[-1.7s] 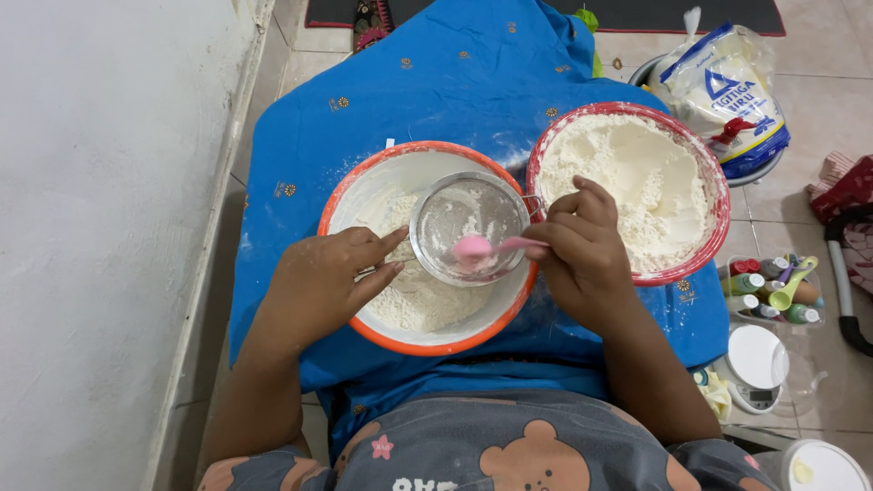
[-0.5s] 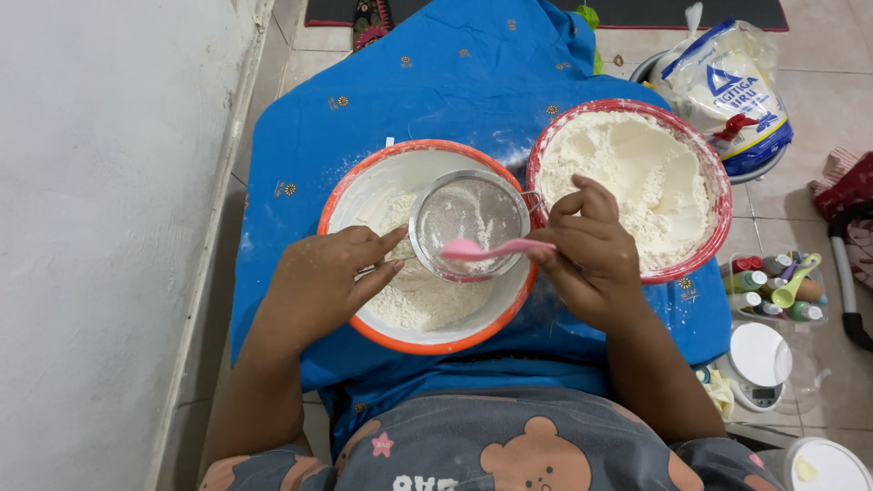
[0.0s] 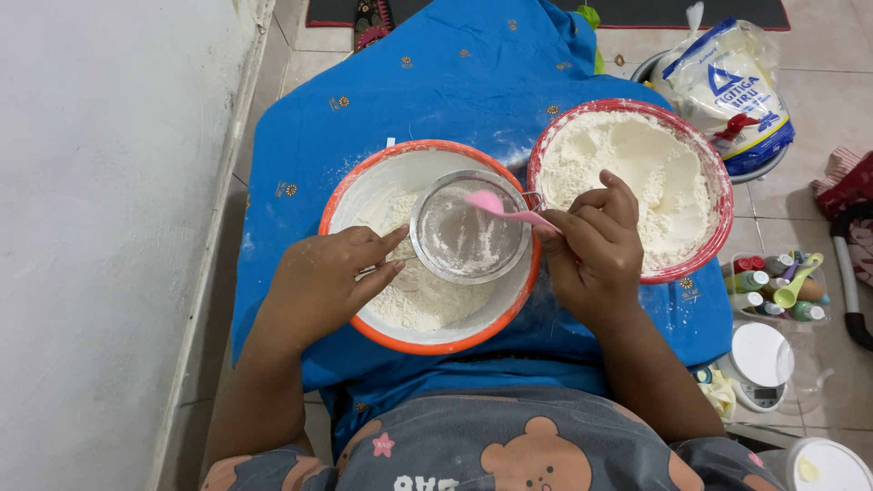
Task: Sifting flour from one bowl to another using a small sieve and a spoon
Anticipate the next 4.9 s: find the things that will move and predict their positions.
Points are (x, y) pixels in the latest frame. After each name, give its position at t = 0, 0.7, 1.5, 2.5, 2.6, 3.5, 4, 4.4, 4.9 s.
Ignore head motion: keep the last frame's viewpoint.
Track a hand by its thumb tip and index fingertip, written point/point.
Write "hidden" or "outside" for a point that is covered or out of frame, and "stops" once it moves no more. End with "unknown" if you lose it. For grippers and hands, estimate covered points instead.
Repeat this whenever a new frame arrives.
small metal sieve: (469, 226) (464, 220) (461, 194) (460, 197) (459, 197) (461, 196) (455, 207) (459, 217) (457, 216)
pink plastic spoon: (509, 211) (520, 206) (509, 234) (476, 261) (481, 257) (517, 254) (654, 225) (715, 206) (698, 223)
left hand: (395, 265)/(405, 235) (392, 262)/(402, 233) (389, 252)/(397, 217) (387, 252)/(397, 219) (387, 252)/(397, 218) (389, 251)/(395, 214) (389, 257)/(390, 218) (391, 262)/(392, 225) (388, 263)/(391, 226)
right hand: (533, 222)/(535, 215) (556, 223)/(547, 207) (516, 247)/(525, 244) (486, 276)/(484, 260) (498, 272)/(495, 256) (544, 270)/(542, 258) (703, 233)/(718, 213) (770, 201)/(777, 196) (740, 210)/(741, 221)

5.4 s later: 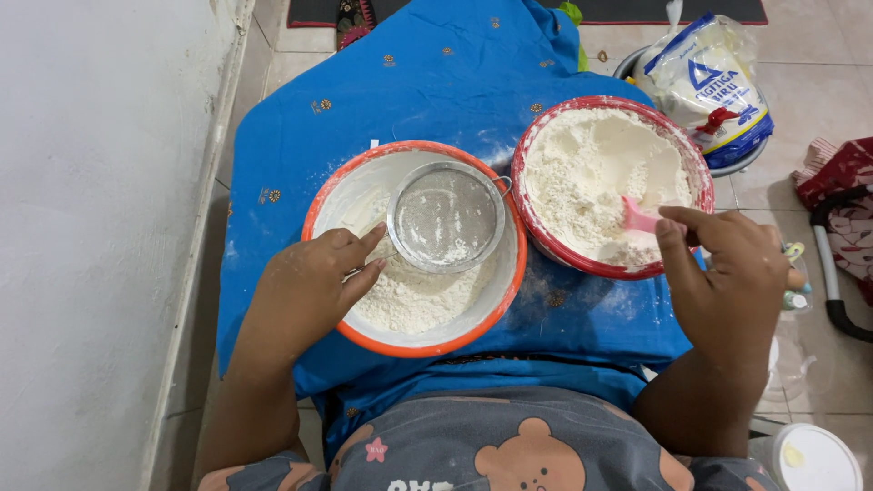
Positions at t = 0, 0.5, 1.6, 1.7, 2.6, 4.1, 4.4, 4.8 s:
pink plastic spoon: (645, 220) (631, 214) (649, 191) (648, 189) (498, 200) (450, 238) (464, 222) (494, 203)
right hand: (662, 222)/(670, 214) (646, 217)/(652, 209) (720, 183)/(702, 178) (720, 182)/(700, 178) (537, 187)/(526, 199) (475, 268)/(479, 259) (492, 256)/(495, 243) (539, 209)/(537, 193)

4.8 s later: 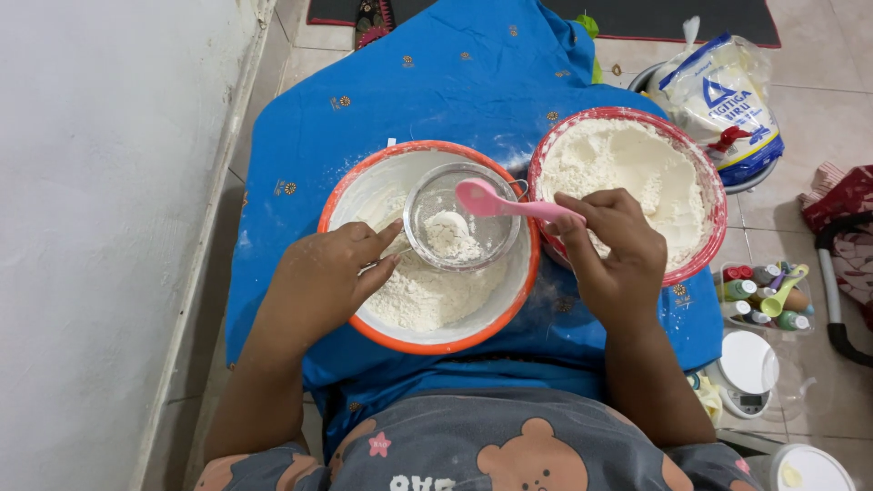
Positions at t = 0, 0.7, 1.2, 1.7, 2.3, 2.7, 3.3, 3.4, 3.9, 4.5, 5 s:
pink plastic spoon: (513, 206) (480, 229) (490, 209) (478, 225) (479, 218) (498, 194) (475, 226) (488, 209) (467, 233) (473, 237) (497, 209)
right hand: (557, 213)/(555, 198) (521, 223)/(521, 213) (525, 211)/(526, 203) (514, 223)/(511, 215) (510, 225)/(506, 208) (522, 216)/(522, 201) (508, 232)/(508, 224) (514, 225)/(515, 215) (503, 241)/(500, 230) (506, 237)/(507, 232) (522, 218)/(525, 213)

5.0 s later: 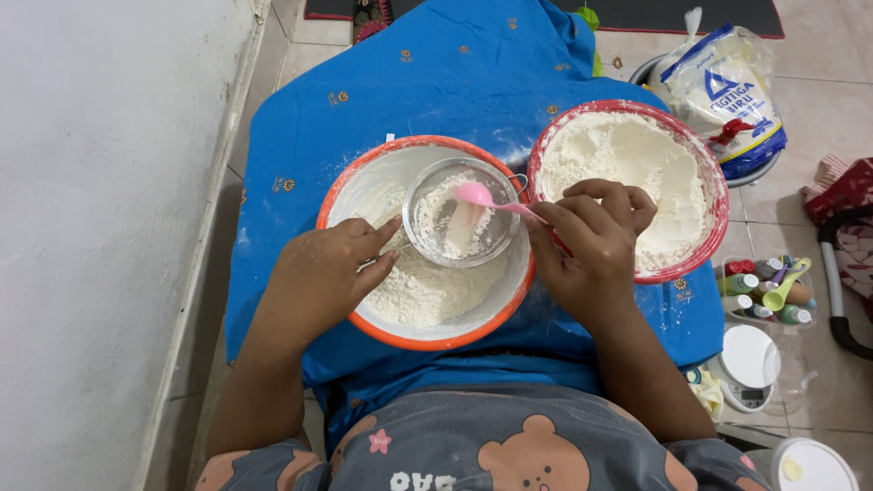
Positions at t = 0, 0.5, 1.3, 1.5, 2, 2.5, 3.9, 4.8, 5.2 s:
pink plastic spoon: (496, 203) (491, 240) (498, 212) (485, 240) (480, 221) (473, 235) (469, 231) (479, 245) (493, 196)
right hand: (522, 212)/(525, 208) (524, 230)/(525, 235) (525, 220)/(530, 221) (514, 239)/(515, 238) (511, 231)/(513, 229) (506, 241)/(510, 241) (506, 232)/(505, 226) (510, 243)/(511, 243) (515, 220)/(520, 215)

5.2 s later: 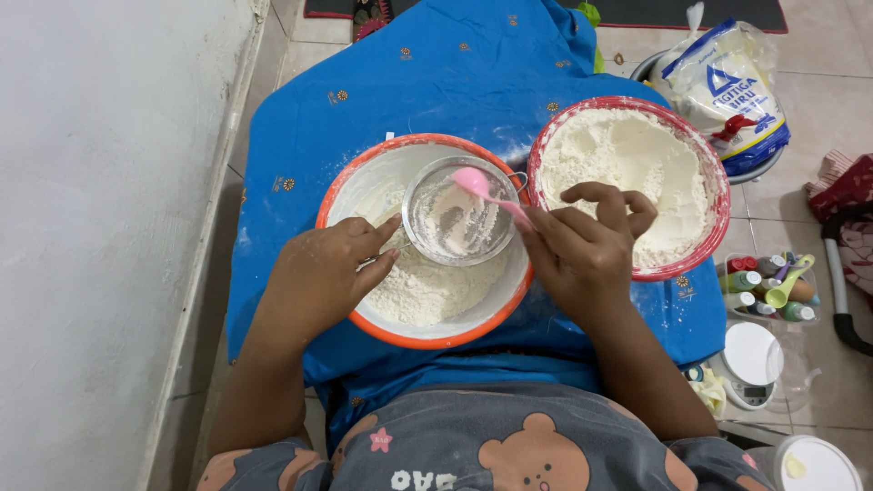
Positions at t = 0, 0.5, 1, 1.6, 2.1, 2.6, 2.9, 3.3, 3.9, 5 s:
pink plastic spoon: (491, 195) (468, 226) (465, 231) (491, 196) (482, 238) (497, 235) (513, 204) (490, 228) (488, 238) (474, 240)
right hand: (513, 218)/(518, 213) (497, 239)/(500, 236) (501, 237)/(501, 227) (520, 215)/(524, 210) (510, 231)/(516, 236) (526, 225)/(530, 234) (538, 214)/(546, 215) (521, 225)/(529, 225) (517, 228)/(519, 227) (509, 237)/(512, 236)

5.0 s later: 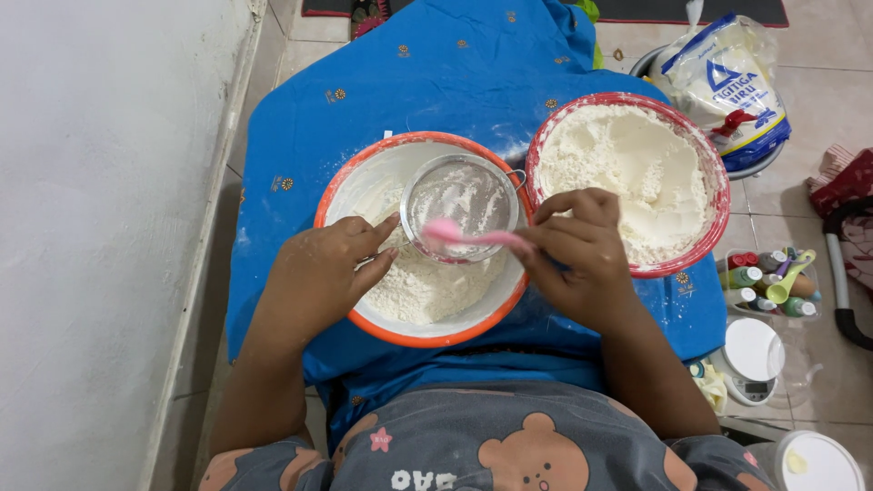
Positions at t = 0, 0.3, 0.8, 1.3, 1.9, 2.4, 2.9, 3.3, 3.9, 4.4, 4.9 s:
pink plastic spoon: (473, 239) (474, 210) (468, 236) (479, 234) (476, 233) (482, 234) (486, 224) (481, 221) (481, 224) (480, 222) (476, 212)
left hand: (390, 254)/(395, 226) (390, 253)/(396, 226) (391, 254)/(396, 227) (391, 253)/(396, 226) (391, 253)/(396, 226) (392, 254)/(397, 227) (393, 253)/(397, 226) (393, 253)/(398, 226) (408, 257)/(413, 226) (407, 259)/(407, 223) (388, 229)/(395, 196)

